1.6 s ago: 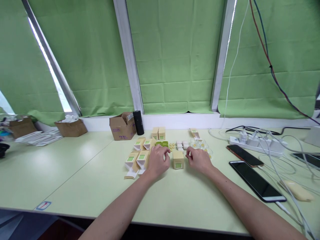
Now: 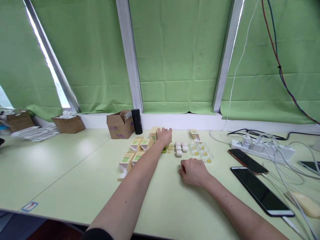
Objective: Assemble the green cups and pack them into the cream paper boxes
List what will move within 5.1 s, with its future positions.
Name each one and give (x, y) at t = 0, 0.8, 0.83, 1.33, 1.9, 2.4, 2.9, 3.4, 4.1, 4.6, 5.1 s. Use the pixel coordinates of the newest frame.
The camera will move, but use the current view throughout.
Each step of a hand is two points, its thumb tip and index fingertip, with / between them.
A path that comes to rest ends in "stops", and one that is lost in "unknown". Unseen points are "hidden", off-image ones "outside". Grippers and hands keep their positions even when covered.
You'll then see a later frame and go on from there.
green cup: (156, 156) (156, 156) (156, 156) (156, 156) (156, 156) (156, 156) (164, 155) (176, 154) (173, 156) stops
left hand: (168, 138)/(172, 132) (174, 142)/(173, 133) (174, 142)/(173, 133) (175, 140)/(172, 131) (167, 132)/(169, 130) (154, 157)/(154, 156) unknown
right hand: (182, 170)/(185, 171) (182, 170)/(185, 171) (182, 170)/(185, 171) (181, 170)/(184, 171) (181, 171)/(184, 171) (181, 171)/(185, 172) (180, 165)/(179, 163) (179, 159)/(177, 148) (177, 161)/(177, 149) (176, 162)/(177, 146) (176, 162)/(173, 150)

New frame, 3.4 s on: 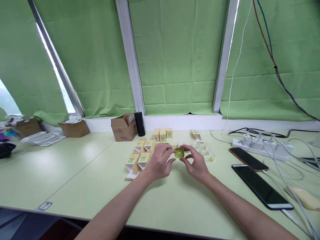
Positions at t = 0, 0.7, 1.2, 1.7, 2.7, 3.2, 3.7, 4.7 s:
green cup: (179, 153) (177, 154) (176, 154) (175, 156) (176, 158) (168, 147) stops
left hand: (173, 158)/(177, 154) (173, 159)/(174, 152) (172, 155)/(170, 151) (170, 153)/(170, 156) (172, 160)/(178, 154) (169, 153)/(165, 143) (170, 154)/(164, 144) (168, 152)/(163, 144)
right hand: (182, 157)/(180, 147) (180, 160)/(180, 148) (180, 161)/(180, 145) (179, 160)/(176, 149) (178, 160)/(177, 153) (183, 156)/(179, 156) (175, 160)/(172, 158) (179, 161)/(172, 162)

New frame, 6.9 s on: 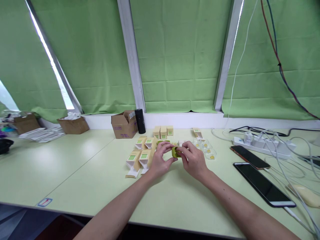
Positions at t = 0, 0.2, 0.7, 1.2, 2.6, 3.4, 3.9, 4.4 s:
left hand: (177, 158)/(176, 147) (177, 158)/(176, 147) (177, 160)/(177, 148) (177, 159)/(177, 148) (172, 151)/(172, 154) (172, 150)/(172, 153) stops

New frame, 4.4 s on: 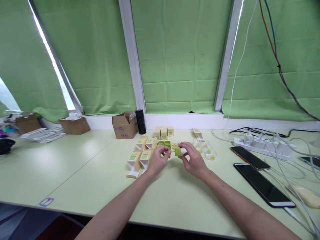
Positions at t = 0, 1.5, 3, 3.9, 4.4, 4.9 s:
green cup: (178, 151) (177, 151) (177, 151) (181, 145) (178, 151) (174, 150)
small yellow ring handle: hidden hidden hidden (175, 146) (176, 150) (170, 150)
left hand: (171, 150)/(170, 154) (175, 156)/(175, 147) (174, 155)/(175, 146) (172, 155)/(174, 144) (177, 157)/(177, 143) (175, 156)/(174, 145)
right hand: (182, 155)/(177, 147) (182, 155)/(175, 152) (181, 155)/(174, 152) (184, 144)/(183, 148) (183, 144)/(182, 151) (189, 140)/(188, 149)

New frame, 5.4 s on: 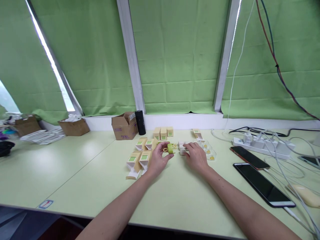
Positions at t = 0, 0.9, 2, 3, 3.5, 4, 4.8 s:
small white rounded insert: (182, 152) (183, 151) (184, 144) (178, 151) (179, 152) (179, 152) (176, 150)
left hand: (174, 154)/(169, 144) (175, 156)/(168, 146) (174, 155)/(168, 144) (174, 157)/(173, 145) (176, 159)/(175, 147) (177, 160)/(174, 148) (174, 151)/(174, 144)
right hand: (187, 152)/(183, 147) (186, 152)/(184, 148) (185, 147)/(186, 142) (178, 150)/(178, 149) (177, 150)/(179, 151) (177, 148)/(179, 152) (178, 153)/(177, 146)

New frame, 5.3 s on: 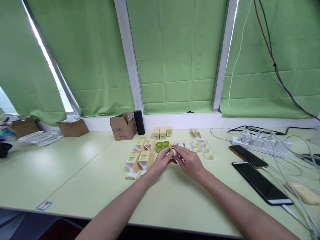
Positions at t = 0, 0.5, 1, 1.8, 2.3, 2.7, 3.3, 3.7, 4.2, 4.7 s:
green cup: (171, 150) (171, 150) (169, 149) (170, 152) (171, 150) (173, 150) (175, 149) (175, 151) (170, 145) (168, 144)
left hand: (175, 152)/(178, 147) (174, 152)/(175, 145) (175, 150)/(173, 143) (177, 152)/(175, 144) (175, 150)/(173, 143) (170, 147)/(169, 143) (171, 154)/(176, 145) (173, 155)/(174, 145) (170, 149)/(167, 143) (168, 147)/(166, 143)
right hand: (176, 155)/(171, 147) (176, 155)/(170, 148) (176, 154)/(169, 146) (176, 155)/(170, 149) (176, 155)/(171, 145) (177, 154)/(177, 146) (179, 147)/(177, 147) (179, 145)/(178, 154) (203, 152)/(203, 150) (210, 157)/(207, 155)

